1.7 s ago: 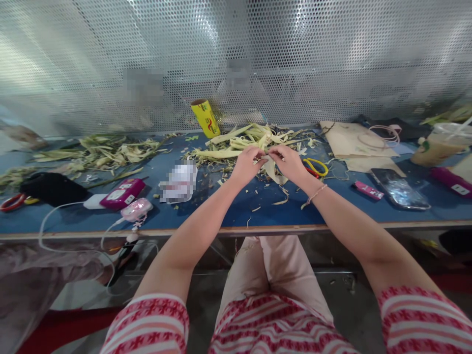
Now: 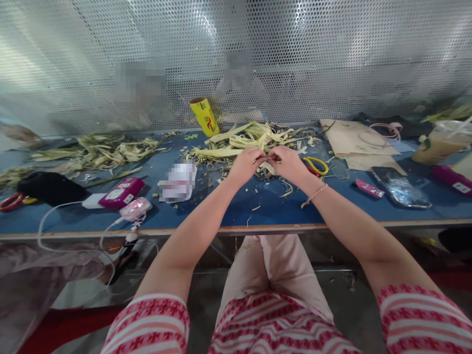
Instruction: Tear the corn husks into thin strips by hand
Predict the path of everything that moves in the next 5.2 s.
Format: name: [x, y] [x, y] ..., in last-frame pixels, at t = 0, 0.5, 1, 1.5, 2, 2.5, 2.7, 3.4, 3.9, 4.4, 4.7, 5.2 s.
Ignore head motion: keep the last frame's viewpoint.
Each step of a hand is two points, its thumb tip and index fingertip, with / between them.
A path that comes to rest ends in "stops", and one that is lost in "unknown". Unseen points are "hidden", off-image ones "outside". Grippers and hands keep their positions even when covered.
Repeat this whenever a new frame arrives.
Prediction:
pale corn husk leaf: [270, 168] [270, 168] [270, 167] [272, 167] [272, 168] [271, 166] [271, 166] [269, 165] [283, 146] [270, 172] [270, 173] [267, 175]
left hand: [266, 158]/[266, 161] [267, 159]/[267, 161] [267, 159]/[269, 158] [267, 158]/[269, 159] [265, 159]/[268, 159] [265, 159]/[264, 160] [264, 159]/[264, 161] [260, 153]/[261, 156] [233, 143]/[233, 143] [270, 158]/[267, 156] [266, 160]/[267, 153] [263, 157]/[266, 159]
right hand: [268, 160]/[270, 161] [271, 161]/[273, 163] [272, 161]/[276, 164] [271, 159]/[273, 163] [269, 158]/[269, 158] [271, 157]/[270, 158] [271, 157]/[268, 159] [269, 156]/[267, 160] [292, 131]/[293, 133] [268, 156]/[270, 151] [268, 155]/[268, 150] [268, 158]/[266, 156]

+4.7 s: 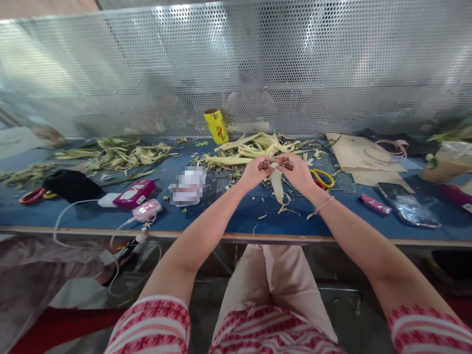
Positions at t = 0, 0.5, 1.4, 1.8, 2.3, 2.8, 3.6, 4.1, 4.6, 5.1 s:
pale corn husk leaf: [277, 183] [274, 185] [275, 180] [276, 179] [276, 179] [276, 178] [275, 175] [276, 168] [274, 155] [275, 151]

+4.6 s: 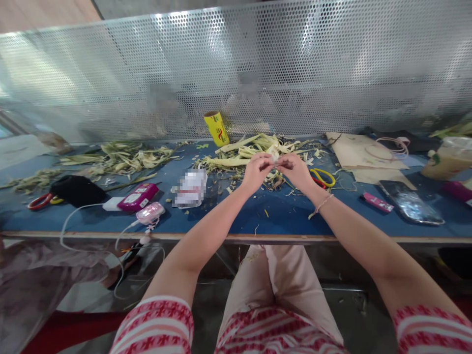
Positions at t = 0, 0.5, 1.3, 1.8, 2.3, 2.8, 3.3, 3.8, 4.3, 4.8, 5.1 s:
right hand: [274, 165]/[278, 165] [276, 165]/[278, 165] [276, 163]/[279, 165] [276, 163]/[280, 163] [276, 168]/[270, 170] [276, 169]/[267, 170] [279, 168]/[271, 169] [277, 165]/[272, 169] [280, 164]/[277, 167] stops

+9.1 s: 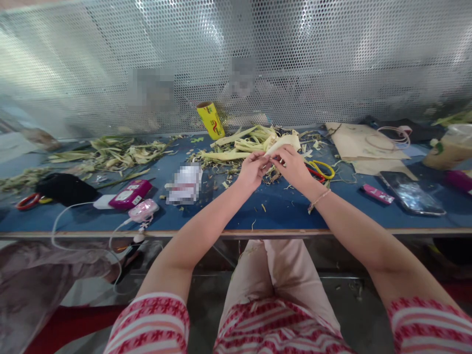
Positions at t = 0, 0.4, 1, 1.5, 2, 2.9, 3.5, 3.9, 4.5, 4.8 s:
left hand: [270, 156]/[264, 154] [268, 156]/[264, 155] [273, 155]/[269, 156] [276, 159]/[273, 152] [273, 158]/[272, 151] [269, 156]/[267, 154] [268, 155]/[265, 156] [270, 157]/[271, 157] stops

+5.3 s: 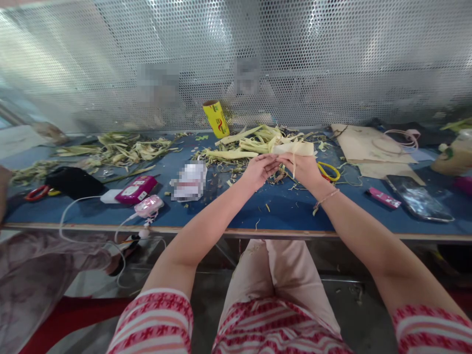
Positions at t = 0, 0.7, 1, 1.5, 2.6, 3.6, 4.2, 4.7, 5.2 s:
pale corn husk leaf: [294, 148] [295, 147] [293, 147] [292, 146] [295, 154] [268, 157] [268, 157] [271, 161] [281, 157]
left hand: [276, 156]/[276, 156] [276, 155]/[272, 156] [276, 155]/[271, 156] [275, 157]/[273, 153] [284, 163]/[281, 158] [269, 153]/[261, 151] [270, 153]/[262, 151] [274, 155]/[266, 156] [280, 159]/[270, 161]
right hand: [278, 159]/[274, 159] [277, 160]/[274, 157] [277, 161]/[274, 159] [276, 158]/[276, 159] [283, 163]/[286, 157] [402, 175]/[410, 176] [394, 154]/[401, 165] [277, 167]/[271, 150] [287, 146]/[291, 153]

